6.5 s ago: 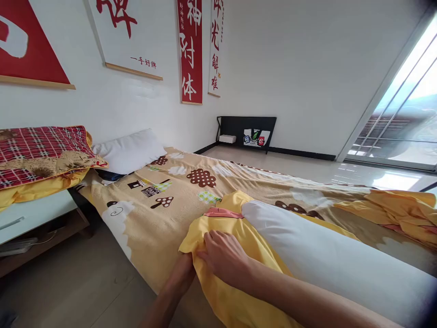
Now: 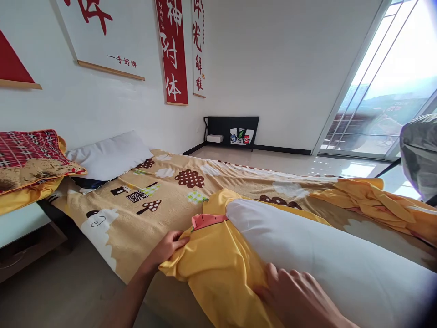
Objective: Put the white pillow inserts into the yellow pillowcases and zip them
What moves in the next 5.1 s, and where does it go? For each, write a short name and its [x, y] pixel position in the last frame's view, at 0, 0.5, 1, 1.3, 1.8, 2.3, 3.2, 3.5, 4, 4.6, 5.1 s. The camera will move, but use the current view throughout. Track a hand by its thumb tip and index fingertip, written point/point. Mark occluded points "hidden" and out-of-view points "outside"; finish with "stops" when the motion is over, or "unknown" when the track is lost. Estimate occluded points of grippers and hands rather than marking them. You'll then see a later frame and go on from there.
white pillow insert with navy stripe: [328, 260] [328, 260] [328, 260] [328, 260] [328, 260] [328, 260] outside outside outside [384, 276] [365, 271]
yellow pillowcase with fruit print: [222, 264] [226, 273] [235, 266] [224, 273] [236, 276] [217, 277] [215, 205] [206, 219] [200, 224] [194, 215] [194, 215]
left hand: [191, 237]/[194, 238] [190, 218]/[198, 223] [188, 220]/[192, 226] [192, 232]/[191, 232] [203, 222]/[201, 225] [191, 234]/[185, 243] [196, 200]/[195, 207] [193, 213]/[191, 213] [233, 174]/[230, 176] [216, 193]/[218, 187] [216, 187]/[216, 183]
right hand: [259, 282]/[268, 286] [276, 298]/[267, 294] outside/[286, 291] outside/[253, 294] [305, 300]/[288, 289] [324, 231]/[320, 226] [426, 182]/[432, 198] [384, 230]/[369, 231] [405, 251]/[388, 252] [248, 228]/[237, 197] [245, 228]/[234, 201]

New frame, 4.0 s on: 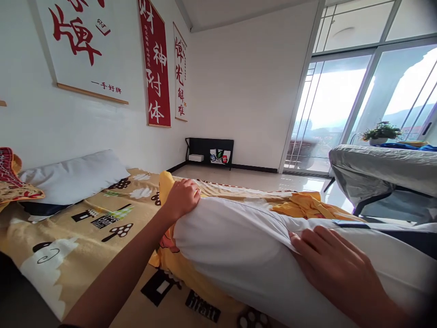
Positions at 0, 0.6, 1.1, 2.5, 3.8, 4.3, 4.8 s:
white pillow insert with navy stripe: [294, 260] [296, 264] [290, 262] [280, 262] [303, 249] [314, 259] [330, 265]
yellow pillowcase with fruit print: [167, 241] [163, 234] [163, 234] [161, 222] [183, 207] [180, 208] [202, 214]
left hand: [198, 192]/[197, 194] [186, 211]/[189, 204] [186, 204]/[188, 201] [181, 218]/[182, 209] [206, 207]/[209, 207] [216, 210]/[214, 208] [247, 225]/[248, 225]
right hand: [292, 240]/[290, 244] [206, 238]/[200, 212] [206, 240]/[198, 217] [202, 257]/[192, 232] [220, 215]/[217, 215] [247, 234]/[234, 214] [245, 221]/[241, 221]

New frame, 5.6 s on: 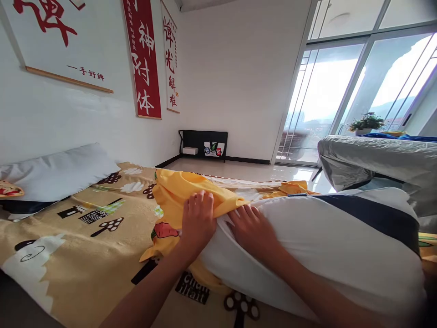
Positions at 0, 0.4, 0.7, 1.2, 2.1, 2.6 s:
white pillow insert with navy stripe: [314, 251] [325, 262] [314, 260] [303, 254] stops
yellow pillowcase with fruit print: [181, 208] [183, 210] [189, 210] [185, 214] [191, 209] [190, 209]
left hand: [207, 209]/[210, 196] [217, 206]/[225, 204] [221, 219]/[226, 218] [218, 242]/[222, 233] [160, 207]/[163, 210] [148, 206]/[154, 210]
right hand: [232, 221]/[230, 214] [232, 216]/[226, 213] [238, 220]/[235, 217] [205, 196]/[206, 191] [222, 181]/[229, 186] [227, 189]/[236, 194]

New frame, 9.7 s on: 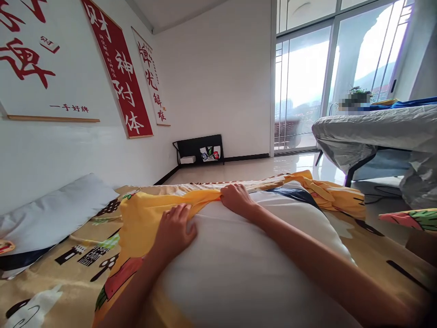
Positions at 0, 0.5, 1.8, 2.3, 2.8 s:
white pillow insert with navy stripe: [253, 260] [258, 263] [257, 246] [243, 220] [254, 239]
yellow pillowcase with fruit print: [143, 232] [152, 232] [154, 277] [162, 290] [163, 285]
left hand: [188, 222]/[188, 208] [191, 214]/[195, 211] [224, 314]/[206, 310] [236, 284]/[230, 278] [234, 268]/[228, 282]
right hand: [223, 196]/[223, 199] [244, 213]/[245, 204] [262, 259]/[245, 248] [220, 237]/[221, 237] [242, 268]/[240, 266]

